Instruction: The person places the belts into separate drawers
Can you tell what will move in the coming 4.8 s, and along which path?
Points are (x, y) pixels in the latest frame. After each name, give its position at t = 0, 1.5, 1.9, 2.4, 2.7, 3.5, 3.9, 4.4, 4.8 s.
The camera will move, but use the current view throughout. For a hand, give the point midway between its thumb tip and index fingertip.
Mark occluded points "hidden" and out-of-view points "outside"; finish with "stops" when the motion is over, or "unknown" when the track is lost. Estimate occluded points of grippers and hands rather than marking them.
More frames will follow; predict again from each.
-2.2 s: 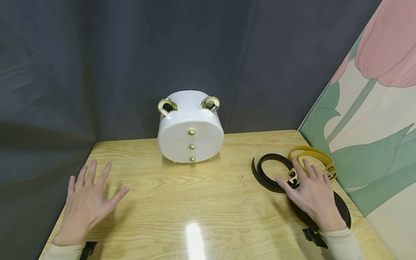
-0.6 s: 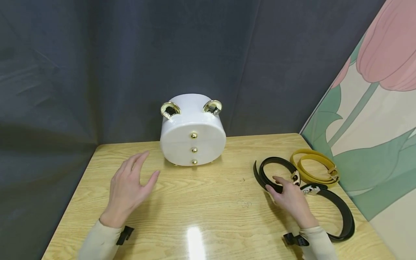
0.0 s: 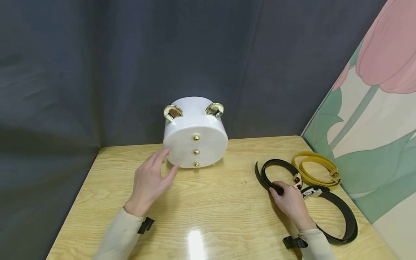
white arched top drawer with gold knob: (196, 137) (196, 137) (197, 137) (197, 139) (197, 142) (198, 152) (198, 156) (198, 160) (198, 160)
left hand: (179, 157) (202, 140) (203, 138) (203, 142) (203, 147) (205, 160) (206, 167) (205, 171) (175, 151)

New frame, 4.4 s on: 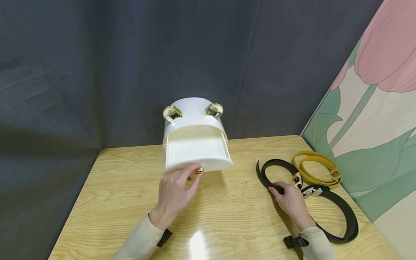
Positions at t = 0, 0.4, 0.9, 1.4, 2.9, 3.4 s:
black belt with gold buckle: (279, 177) (279, 177) (279, 177) (278, 176) (280, 168) hidden
left hand: (205, 172) (175, 152) (170, 137) stops
right hand: (275, 187) (275, 187) (276, 187) (278, 185) (286, 176) unknown

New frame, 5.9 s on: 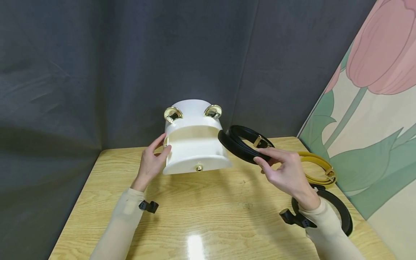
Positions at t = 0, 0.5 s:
black belt with gold buckle: (246, 145) (233, 145)
right hand: (260, 157) (249, 157)

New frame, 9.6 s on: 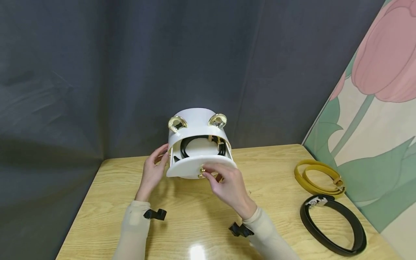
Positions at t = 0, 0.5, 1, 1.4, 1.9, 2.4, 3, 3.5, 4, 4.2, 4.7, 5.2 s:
white arched top drawer with gold knob: (202, 163) (201, 161) (201, 160) (201, 158) (200, 156) (200, 153) (199, 150) stops
right hand: (207, 172) (206, 168) (205, 166) (205, 165) (204, 161) (205, 157) (204, 152) (204, 150) (204, 149) (204, 149) (204, 150) (206, 156)

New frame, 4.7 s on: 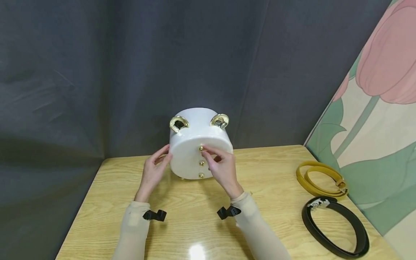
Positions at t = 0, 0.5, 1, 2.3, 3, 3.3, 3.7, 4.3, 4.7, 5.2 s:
white rectangular middle drawer with gold knob: (202, 163) (202, 163) (202, 163) (201, 163) (201, 166) (201, 168) (201, 169) (201, 171) (202, 173) (202, 176)
right hand: (206, 150) (207, 157) (206, 161) (205, 165) (205, 168) (205, 170) (206, 173) (206, 176) (207, 179) (207, 183)

